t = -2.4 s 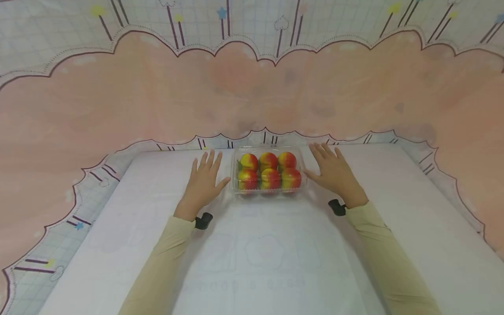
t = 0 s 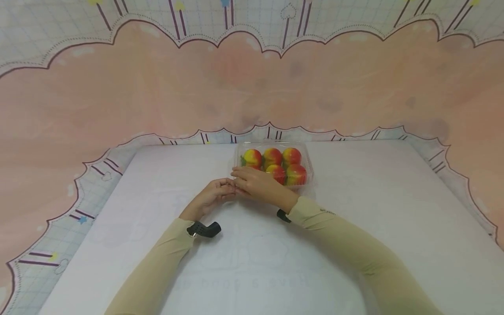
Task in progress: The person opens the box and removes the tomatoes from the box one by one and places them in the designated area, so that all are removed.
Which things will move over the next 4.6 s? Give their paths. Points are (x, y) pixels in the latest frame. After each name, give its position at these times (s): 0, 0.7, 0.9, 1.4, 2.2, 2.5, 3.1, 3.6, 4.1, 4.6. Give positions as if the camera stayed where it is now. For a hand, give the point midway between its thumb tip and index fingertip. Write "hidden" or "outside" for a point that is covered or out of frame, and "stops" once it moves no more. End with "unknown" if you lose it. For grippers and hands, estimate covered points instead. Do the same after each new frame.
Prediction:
left hand: (229, 188) (233, 188) (234, 188) (233, 187) (233, 189) (233, 189) (234, 187) (237, 177) (257, 179) (283, 180)
right hand: (228, 185) (229, 185) (229, 186) (231, 186) (233, 187) (232, 186) (239, 178) (265, 176) (293, 173) (306, 171)

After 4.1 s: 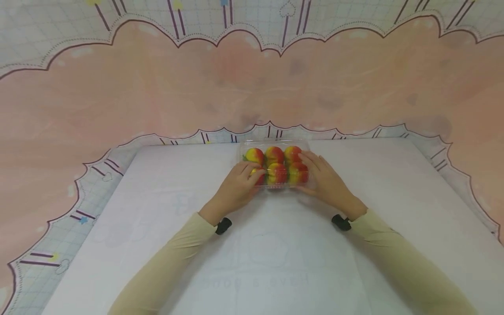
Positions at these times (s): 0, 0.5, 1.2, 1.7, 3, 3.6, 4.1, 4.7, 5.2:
left hand: (257, 178) (283, 179) (302, 181) (306, 182) (305, 187) (304, 188) (308, 185) (307, 184) (292, 182)
right hand: (293, 172) (307, 170) (309, 181) (310, 184) (307, 188) stops

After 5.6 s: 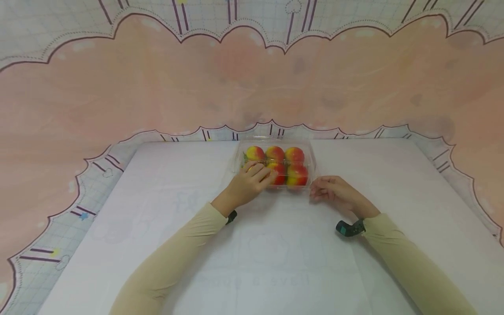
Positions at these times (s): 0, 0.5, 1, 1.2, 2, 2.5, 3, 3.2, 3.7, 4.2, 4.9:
clear plastic clamshell box: (276, 164) (275, 163) (276, 162) (276, 162) (275, 174) (276, 182) (279, 189) (279, 190) (281, 189) (282, 190) (275, 187)
left hand: (267, 175) (238, 166) (227, 155) (227, 150) (229, 146) (231, 155) (234, 159) (234, 161) (236, 162) (237, 164) (229, 164)
right hand: (307, 185) (306, 173) (306, 166) (306, 167) (310, 180) (312, 191) (311, 188) (312, 185) (313, 179) (313, 181) (310, 185)

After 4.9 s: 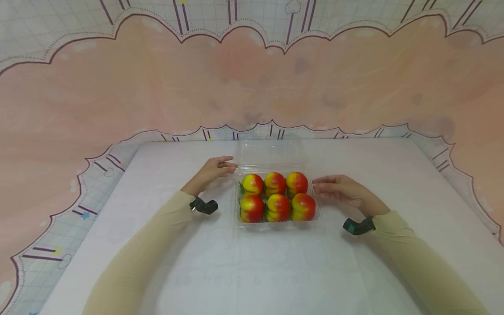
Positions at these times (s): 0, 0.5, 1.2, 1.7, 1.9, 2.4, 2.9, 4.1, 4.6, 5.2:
left hand: (229, 163) (230, 165) (245, 179) (250, 183) (249, 183) (249, 184) (249, 184) (249, 184) (249, 184) (247, 179)

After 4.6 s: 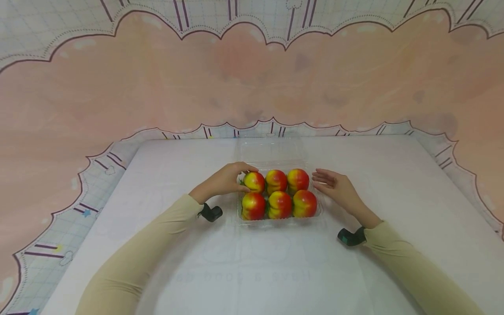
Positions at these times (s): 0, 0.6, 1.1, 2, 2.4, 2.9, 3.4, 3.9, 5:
red and yellow tomato: (254, 182) (254, 179) (253, 177) (249, 172) (244, 166) (235, 160) (224, 155) (212, 154) (210, 158)
left hand: (250, 181) (248, 177) (248, 175) (245, 169) (239, 162) (228, 157) (215, 151) (205, 149) (204, 152)

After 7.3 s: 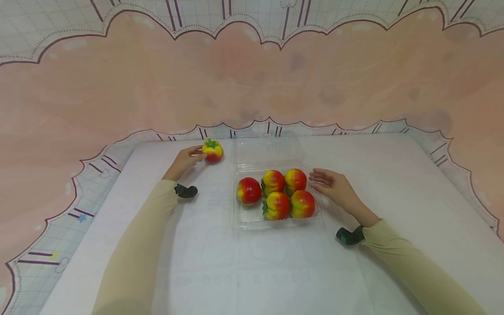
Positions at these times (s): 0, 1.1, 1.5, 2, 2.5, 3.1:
left hand: (200, 151) (196, 149) (189, 147) (207, 156) (232, 169) (240, 181)

